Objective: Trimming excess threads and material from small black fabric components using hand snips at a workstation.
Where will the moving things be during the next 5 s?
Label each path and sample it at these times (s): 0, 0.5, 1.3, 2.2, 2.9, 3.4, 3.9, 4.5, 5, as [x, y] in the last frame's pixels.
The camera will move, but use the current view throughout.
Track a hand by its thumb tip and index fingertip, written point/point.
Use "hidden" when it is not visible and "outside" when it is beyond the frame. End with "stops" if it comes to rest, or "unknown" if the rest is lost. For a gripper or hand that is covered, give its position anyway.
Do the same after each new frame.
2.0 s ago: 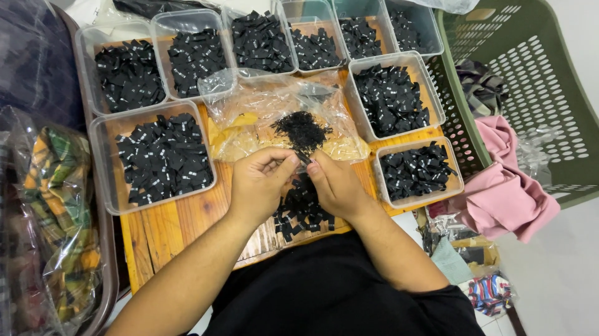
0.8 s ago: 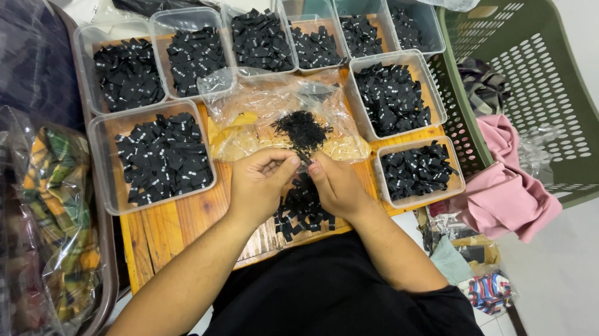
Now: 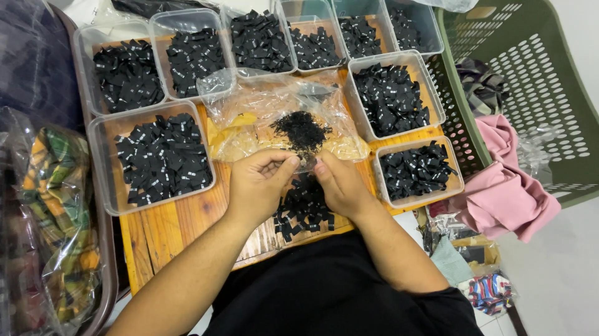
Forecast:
pink thread snips: [316, 162] [328, 163] [325, 168] [338, 153] [331, 157] [314, 166] stops
left hand: [296, 158]/[297, 153] [303, 170]/[302, 149] [296, 168]/[293, 134] [294, 162]/[301, 143] [301, 161]/[300, 148] [289, 158]/[292, 151] stops
right hand: [318, 162]/[313, 170] [307, 165]/[305, 149] [307, 170]/[307, 166] [314, 153]/[310, 158] [308, 161]/[306, 157] [317, 168]/[306, 176] [306, 171]/[301, 172] [306, 169]/[301, 174] [311, 168]/[305, 173]

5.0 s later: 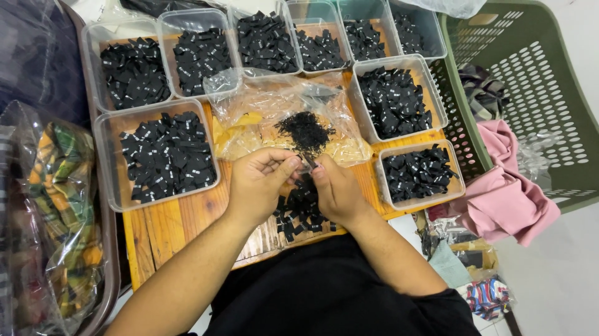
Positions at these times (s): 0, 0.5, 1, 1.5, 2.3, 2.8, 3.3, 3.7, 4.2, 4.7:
pink thread snips: [314, 167] [313, 169] [313, 169] [319, 166] [343, 155] [349, 150] [349, 152] [343, 158] [336, 159] [331, 159]
left hand: [296, 160]/[298, 156] [299, 162]/[300, 157] [299, 165]/[301, 159] [298, 164]/[299, 159] [294, 160]/[292, 150] [176, 111]/[165, 100] [165, 129]/[161, 117] [252, 164]/[256, 158] [269, 201]/[275, 201] [281, 206]/[282, 204]
right hand: [316, 168]/[309, 174] [312, 171]/[310, 172] [313, 172]/[312, 174] [320, 168]/[316, 172] [341, 158]/[340, 148] [349, 154]/[345, 145] [350, 157]/[346, 147] [346, 163]/[340, 154] [338, 165]/[326, 157] [335, 165]/[323, 157]

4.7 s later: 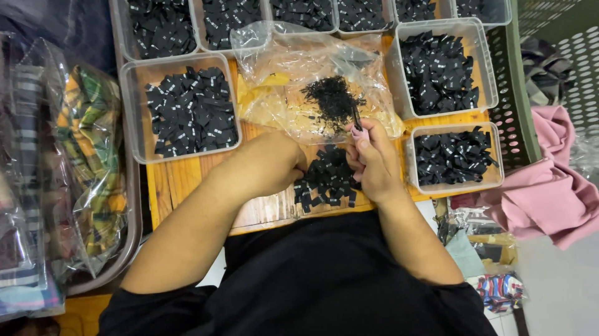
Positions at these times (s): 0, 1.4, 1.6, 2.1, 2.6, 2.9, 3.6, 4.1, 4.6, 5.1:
pink thread snips: [358, 131] [347, 135] [339, 137] [336, 137] [336, 136] [334, 136] [332, 133] [331, 131] [328, 127] [345, 124]
left hand: [299, 175]/[301, 173] [320, 125]/[324, 115] [317, 123]/[320, 113] [316, 122]/[320, 115] [319, 122]/[322, 117] [319, 120]/[322, 116] [320, 117]/[322, 114] [320, 118]/[322, 113] [316, 117]/[319, 116] [315, 116]/[320, 110]
right hand: [363, 138]/[350, 127] [358, 137]/[334, 144] [343, 141]/[330, 150] [341, 141]/[330, 147] [340, 139]/[331, 147] [337, 139]/[330, 147] [335, 135]/[331, 146] [335, 132]/[331, 147] [332, 128]/[333, 146] [350, 121]/[344, 144]

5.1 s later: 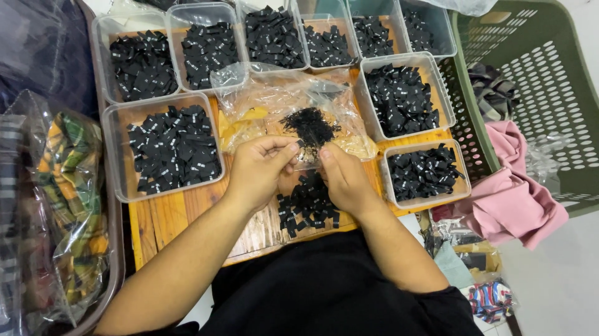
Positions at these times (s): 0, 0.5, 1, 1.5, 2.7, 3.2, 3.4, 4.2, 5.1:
pink thread snips: [323, 151] [317, 156] [313, 158] [312, 158] [327, 162] [329, 162] [335, 160] [334, 162] [339, 161]
small black fabric label: [300, 144] [301, 146] [302, 149] [302, 150] [298, 147] [299, 148] [293, 152] [308, 158] [312, 162]
left hand: [295, 146]/[299, 140] [296, 148]/[298, 142] [298, 150]/[300, 145] [299, 150]/[300, 146] [296, 151]/[302, 138] [300, 155]/[305, 137] [302, 160]/[305, 144] [306, 153]/[300, 145] [307, 167]/[310, 158]
right hand: [326, 148]/[324, 169] [319, 158]/[317, 171] [316, 160]/[312, 166] [314, 161]/[311, 165] [313, 166]/[317, 160] [313, 163]/[317, 159] [319, 158]/[322, 157] [310, 163]/[311, 158] [314, 162]/[315, 158]

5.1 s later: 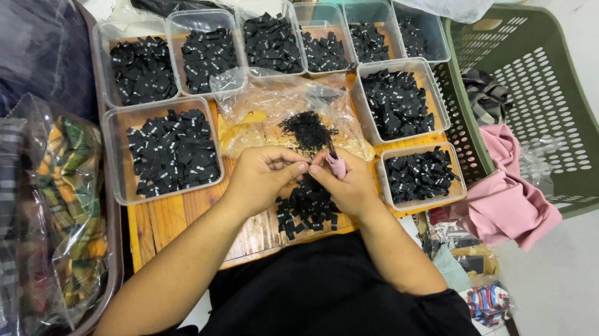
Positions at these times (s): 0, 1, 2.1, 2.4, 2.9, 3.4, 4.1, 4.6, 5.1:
pink thread snips: [336, 163] [314, 167] [313, 166] [312, 165] [311, 164] [309, 164] [309, 161] [315, 161] [332, 166]
small black fabric label: [310, 164] [296, 148] [294, 147] [298, 150] [299, 152] [298, 152] [296, 151] [295, 149] [290, 145]
left hand: [305, 169]/[307, 160] [291, 150]/[294, 146] [290, 148]/[293, 144] [294, 151]/[296, 148] [298, 152]/[298, 150] [296, 153]/[298, 152] [291, 152]/[294, 150] [290, 151]/[294, 145] [271, 146]/[294, 141]
right hand: [311, 164]/[312, 160] [316, 171]/[309, 175] [317, 167]/[310, 175] [315, 166]/[307, 173] [313, 163]/[306, 172] [311, 164]/[308, 176] [312, 160]/[312, 176] [318, 160]/[313, 171] [319, 165]/[327, 168]

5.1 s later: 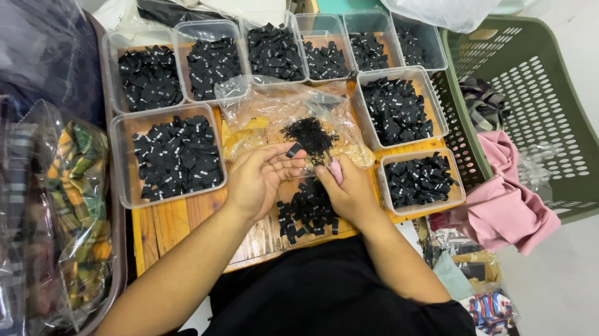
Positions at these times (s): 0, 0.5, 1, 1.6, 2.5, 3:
pink thread snips: [334, 170] [353, 185] [353, 187] [358, 190] [359, 182] [340, 194]
small black fabric label: [293, 149] [291, 127] hidden hidden hidden hidden
left hand: [275, 150]/[297, 146] [290, 135]/[294, 124] [286, 47]/[278, 30] [315, 177]/[311, 176] [276, 204]/[277, 203] [295, 204]/[297, 203]
right hand: [321, 169]/[329, 172] [341, 181]/[348, 186] [339, 184]/[348, 192] [346, 181]/[343, 188] [356, 190]/[343, 175] [319, 194]/[318, 191]

